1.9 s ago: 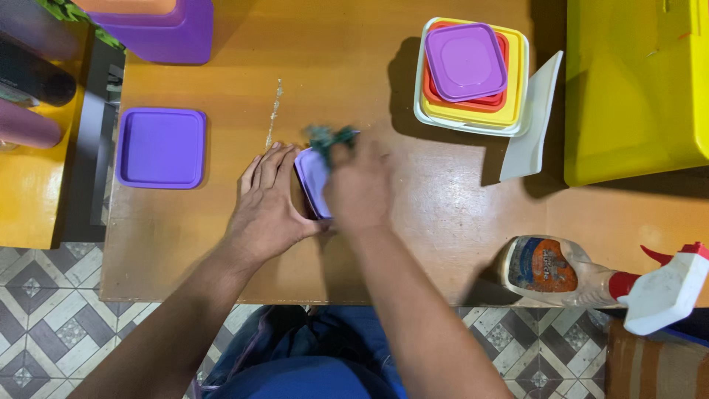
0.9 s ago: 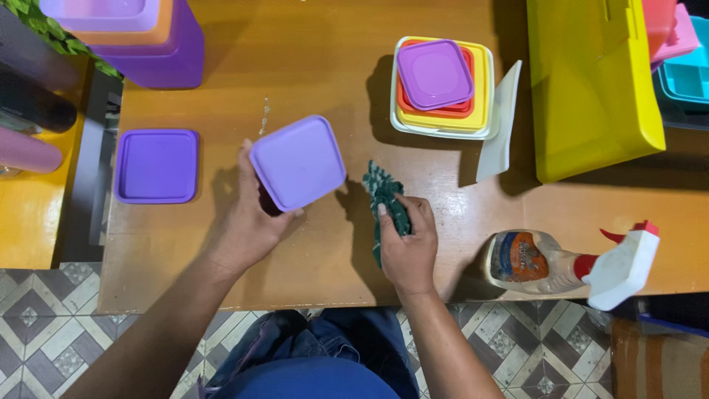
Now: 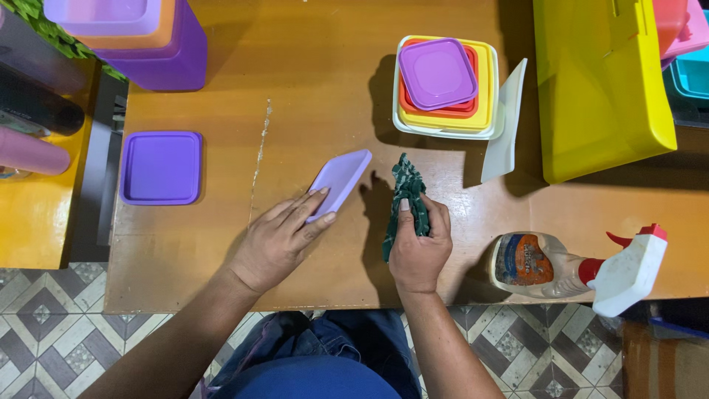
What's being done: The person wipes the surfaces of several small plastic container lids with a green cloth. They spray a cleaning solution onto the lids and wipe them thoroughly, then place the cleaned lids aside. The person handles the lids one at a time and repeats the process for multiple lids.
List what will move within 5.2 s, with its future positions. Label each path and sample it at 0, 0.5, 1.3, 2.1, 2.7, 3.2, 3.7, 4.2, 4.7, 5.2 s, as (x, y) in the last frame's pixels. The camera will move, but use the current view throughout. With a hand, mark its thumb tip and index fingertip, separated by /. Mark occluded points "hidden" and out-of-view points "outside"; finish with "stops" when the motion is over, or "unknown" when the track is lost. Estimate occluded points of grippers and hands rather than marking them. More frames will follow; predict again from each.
light lavender square lid: (338, 184) (343, 202) (334, 176) (331, 172) (328, 176) (324, 175) (343, 165) (321, 180) (349, 163) (326, 166)
green patterned cloth: (407, 199) (404, 200) (362, 195) (339, 187) (355, 168) (336, 165) (300, 173) (332, 144) (293, 155) (294, 194)
left hand: (315, 233)/(332, 213) (310, 239)/(329, 200) (341, 230)/(289, 166) (329, 229)/(286, 164) (335, 231)/(289, 164) (333, 231)/(289, 164) (333, 226)/(285, 161) (333, 226)/(288, 162) (335, 225)/(284, 160) (323, 224)/(274, 159)
right hand: (404, 204)/(413, 195) (402, 204)/(409, 196) (360, 214)/(366, 191) (345, 213)/(344, 189) (351, 188)/(349, 168) (335, 190)/(335, 164) (311, 181)/(313, 167) (329, 164)/(332, 150) (297, 161)/(295, 142) (295, 208)/(292, 192)

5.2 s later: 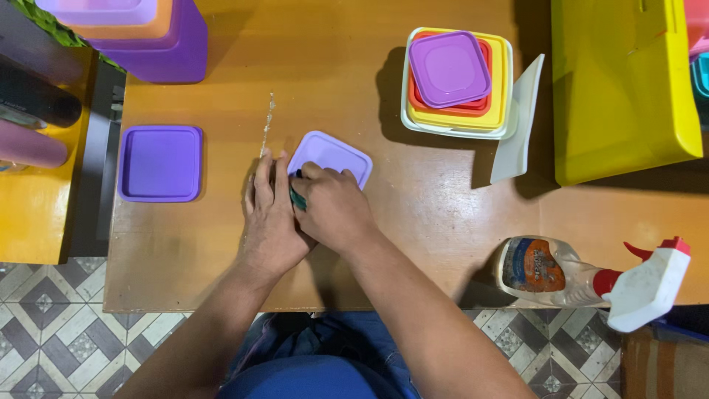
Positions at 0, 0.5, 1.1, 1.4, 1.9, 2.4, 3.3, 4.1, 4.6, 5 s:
light lavender square lid: (330, 164) (331, 176) (316, 186) (324, 179) (333, 180) (316, 192) (294, 199) (189, 161) (161, 152) (166, 151)
green patterned cloth: (297, 193) (334, 207) (307, 137) (342, 147) (356, 193) (390, 198) (411, 221) stops
left hand: (326, 224)/(276, 156) (330, 232)/(297, 161) (328, 217)/(296, 164) (328, 218)/(297, 165) (334, 221)/(298, 168) (329, 237)/(281, 189) (267, 226)/(236, 188) (144, 189)/(137, 175) (117, 180)/(109, 169) (125, 177)/(119, 174)
right hand: (298, 207)/(294, 191) (336, 227)/(333, 209) (312, 151)/(315, 128) (340, 163)/(349, 137) (353, 211)/(361, 192) (381, 221)/(401, 198) (321, 215)/(339, 185) (215, 178)/(224, 164) (186, 167)/(203, 151) (187, 165)/(209, 146)

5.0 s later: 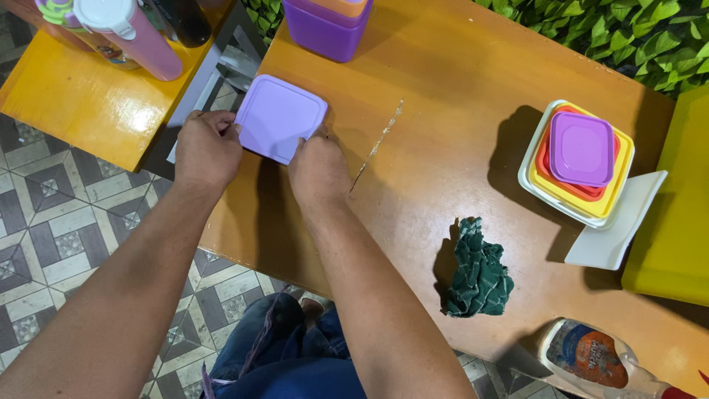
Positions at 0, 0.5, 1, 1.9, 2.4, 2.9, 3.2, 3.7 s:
light lavender square lid: (280, 119) (278, 115) (297, 92) (303, 98) stops
green patterned cloth: (479, 272) (479, 272) (479, 272) (479, 272) (513, 285) (564, 304) (579, 303) (579, 303)
small magenta square lid: (580, 149) (580, 149) (580, 149) (580, 149) (580, 149) (580, 149) (578, 154) (565, 167)
left hand: (239, 128)/(231, 122) (217, 152)/(215, 143) (254, 171)/(249, 166) (264, 178)/(256, 168) (268, 186)/(260, 168) (265, 185)/(258, 169) (263, 187)/(257, 170) (324, 207)/(325, 188)
right hand: (301, 141)/(323, 130) (281, 170)/(282, 145) (300, 146)/(300, 129) (362, 231)/(374, 198) (448, 255)/(473, 235) (521, 225)/(543, 217) (550, 187)/(577, 167) (524, 207)/(555, 178)

